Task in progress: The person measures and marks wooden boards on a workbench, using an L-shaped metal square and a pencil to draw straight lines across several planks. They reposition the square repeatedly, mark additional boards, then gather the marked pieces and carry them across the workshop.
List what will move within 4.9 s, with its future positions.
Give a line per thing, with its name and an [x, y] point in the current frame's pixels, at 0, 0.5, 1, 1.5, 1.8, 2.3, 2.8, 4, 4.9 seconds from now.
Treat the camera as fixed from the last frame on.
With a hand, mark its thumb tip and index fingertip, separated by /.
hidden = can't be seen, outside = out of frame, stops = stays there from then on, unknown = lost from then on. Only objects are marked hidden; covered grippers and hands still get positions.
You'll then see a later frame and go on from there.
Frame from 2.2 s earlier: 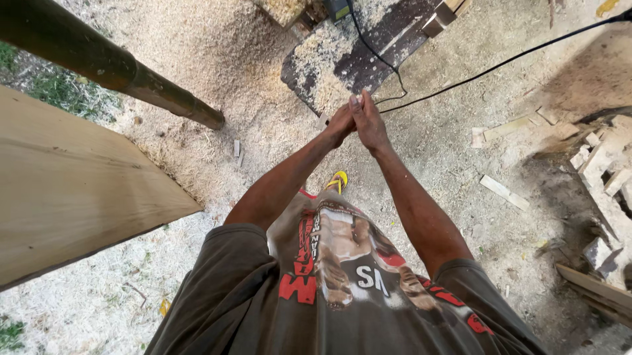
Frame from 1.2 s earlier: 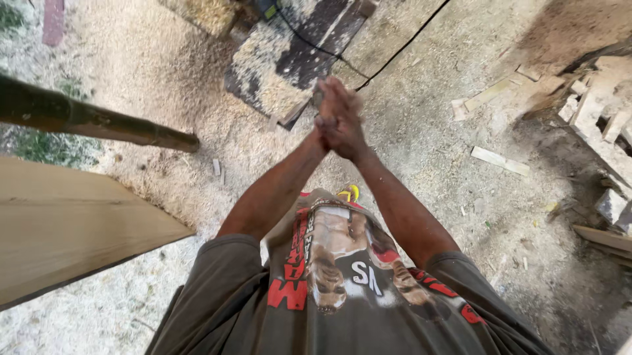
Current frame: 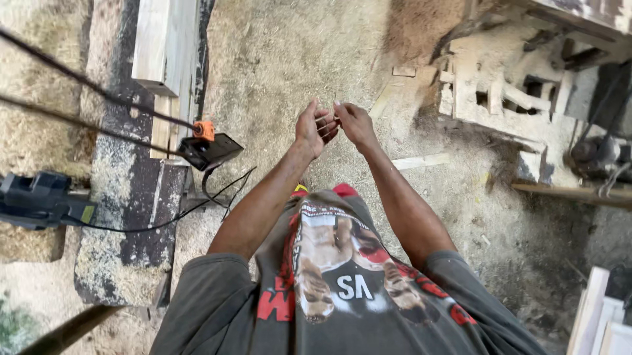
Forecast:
stack of pale wooden boards: [166, 44] [166, 44] [166, 44] [166, 44] [173, 62] [174, 58] [180, 66] [177, 61] [174, 59]
left hand: [311, 99]/[326, 112] [236, 51]/[252, 67] [179, 53]/[194, 72] [163, 46]/[186, 49] [165, 51]/[180, 52] [157, 47]/[162, 58] [166, 53]/[169, 56] [163, 45]/[175, 49] [163, 45]/[189, 58]
right hand: [335, 105]/[334, 114] [262, 43]/[268, 49] [172, 2]/[176, 6] [127, 24]/[146, 28] [149, 41]/[172, 43] [170, 42]/[180, 50] [178, 36]/[181, 49] [185, 36]/[206, 40] [189, 40]/[198, 59]

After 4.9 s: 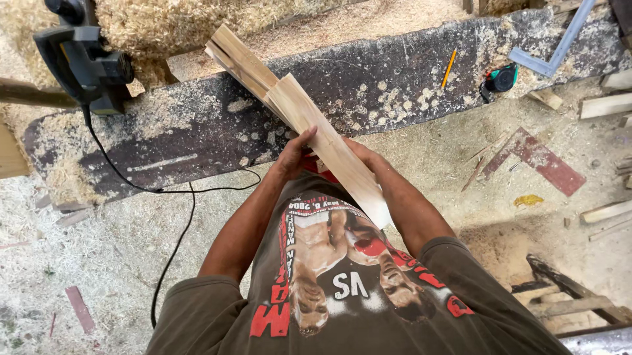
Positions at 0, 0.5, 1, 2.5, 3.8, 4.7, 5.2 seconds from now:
stack of pale wooden boards: [308, 126] [307, 128] [315, 133] [355, 248] [370, 241] [376, 259] [367, 310]
left hand: [309, 128]/[319, 133] [255, 79]/[290, 86] [266, 56]/[293, 56] [357, 180]/[375, 196] [383, 178]/[384, 193] [393, 199]/[401, 217] [390, 254]/[393, 268]
right hand: [334, 132]/[323, 138] [333, 136]/[321, 143] [334, 140]/[323, 147] [347, 274]/[342, 262] [356, 270]/[353, 257] [357, 285]/[353, 272] [344, 328]/[338, 314]

